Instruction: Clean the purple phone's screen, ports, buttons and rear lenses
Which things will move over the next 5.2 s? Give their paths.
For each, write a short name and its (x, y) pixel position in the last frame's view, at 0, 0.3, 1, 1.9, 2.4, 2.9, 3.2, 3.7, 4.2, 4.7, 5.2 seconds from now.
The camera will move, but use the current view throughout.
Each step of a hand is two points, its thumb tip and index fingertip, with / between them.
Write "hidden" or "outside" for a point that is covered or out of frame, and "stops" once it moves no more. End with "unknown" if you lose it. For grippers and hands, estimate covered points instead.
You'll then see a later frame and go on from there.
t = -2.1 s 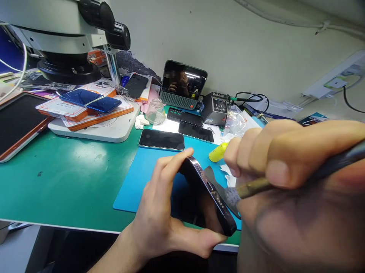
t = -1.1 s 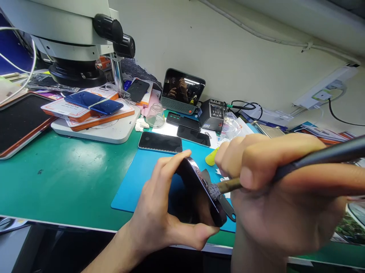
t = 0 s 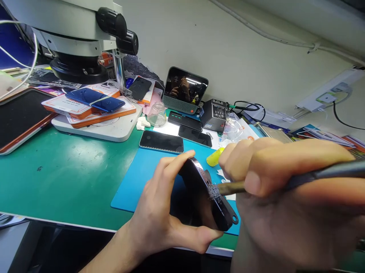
purple smartphone: (200, 195) (200, 195) (200, 196) (200, 195) (200, 194) (200, 196) (200, 195) (213, 182) (201, 182) (190, 182) (193, 184)
left hand: (217, 222)/(193, 151) (217, 222)/(192, 151) (219, 225)/(192, 151) (217, 223)/(192, 151) (215, 221)/(192, 151) (214, 216)/(191, 151) (212, 212)/(189, 150) (223, 181)/(192, 153) (203, 183)/(214, 175) (185, 178)/(208, 166) (184, 179)/(212, 167)

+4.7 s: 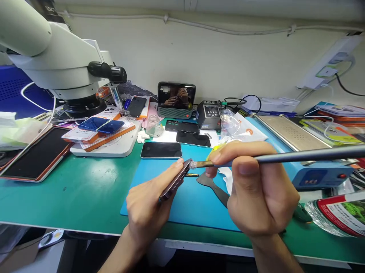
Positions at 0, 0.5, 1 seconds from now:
long-handled small brush with gold ferrule: (278, 158) (278, 164) (282, 172)
right hand: (235, 161)/(216, 161) (223, 165)/(210, 168) (224, 170)/(211, 172)

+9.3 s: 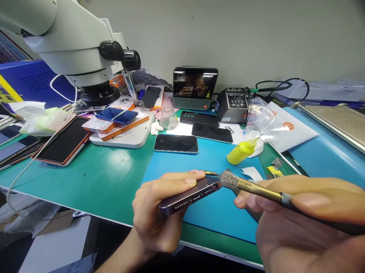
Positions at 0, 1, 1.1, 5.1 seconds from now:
purple smartphone: (188, 199) (211, 196) (213, 196) (221, 208)
left hand: (192, 196)/(198, 185) (213, 195)/(230, 162) (213, 198)/(232, 165) (212, 211)/(234, 175)

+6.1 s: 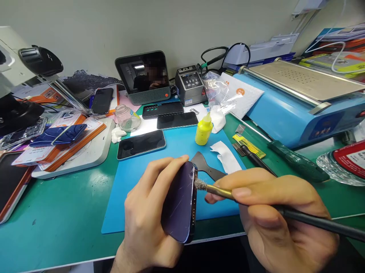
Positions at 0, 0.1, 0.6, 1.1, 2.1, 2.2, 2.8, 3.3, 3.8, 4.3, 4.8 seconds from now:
long-handled small brush with gold ferrule: (279, 209) (280, 202) (282, 207) (285, 216) (312, 233) (316, 225) (308, 226) (306, 223) (304, 225) (302, 226) (312, 224)
right hand: (246, 198)/(239, 193) (247, 199)/(239, 194) (240, 197)/(239, 192) (237, 200)/(238, 194) (240, 200)/(241, 200) (239, 200)/(239, 199) (240, 205)/(241, 201) (240, 206)/(243, 202) (237, 203)/(241, 201) (239, 208)/(241, 202) (234, 211)/(242, 207)

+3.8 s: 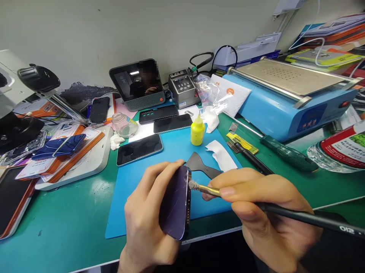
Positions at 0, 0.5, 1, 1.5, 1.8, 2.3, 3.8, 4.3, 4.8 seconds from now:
purple smartphone: (176, 203) (175, 205) (175, 204) (175, 204) (175, 203) (175, 204) (142, 228) (139, 231) (155, 224)
long-handled small brush with gold ferrule: (277, 209) (273, 210) (281, 208) (285, 213) (279, 222) (275, 215) hidden hidden hidden
left hand: (177, 204)/(183, 164) (175, 196)/(182, 164) (175, 197)/(182, 166) (175, 196)/(182, 166) (177, 196)/(182, 165) (177, 198)/(181, 165) (154, 194)/(154, 168) (151, 196)/(149, 170) (163, 199)/(160, 172)
right hand: (224, 197)/(225, 194) (225, 200)/(224, 195) (220, 204)/(224, 198) (220, 203)/(226, 203) (217, 203)/(222, 203) (217, 205)/(220, 204) unknown

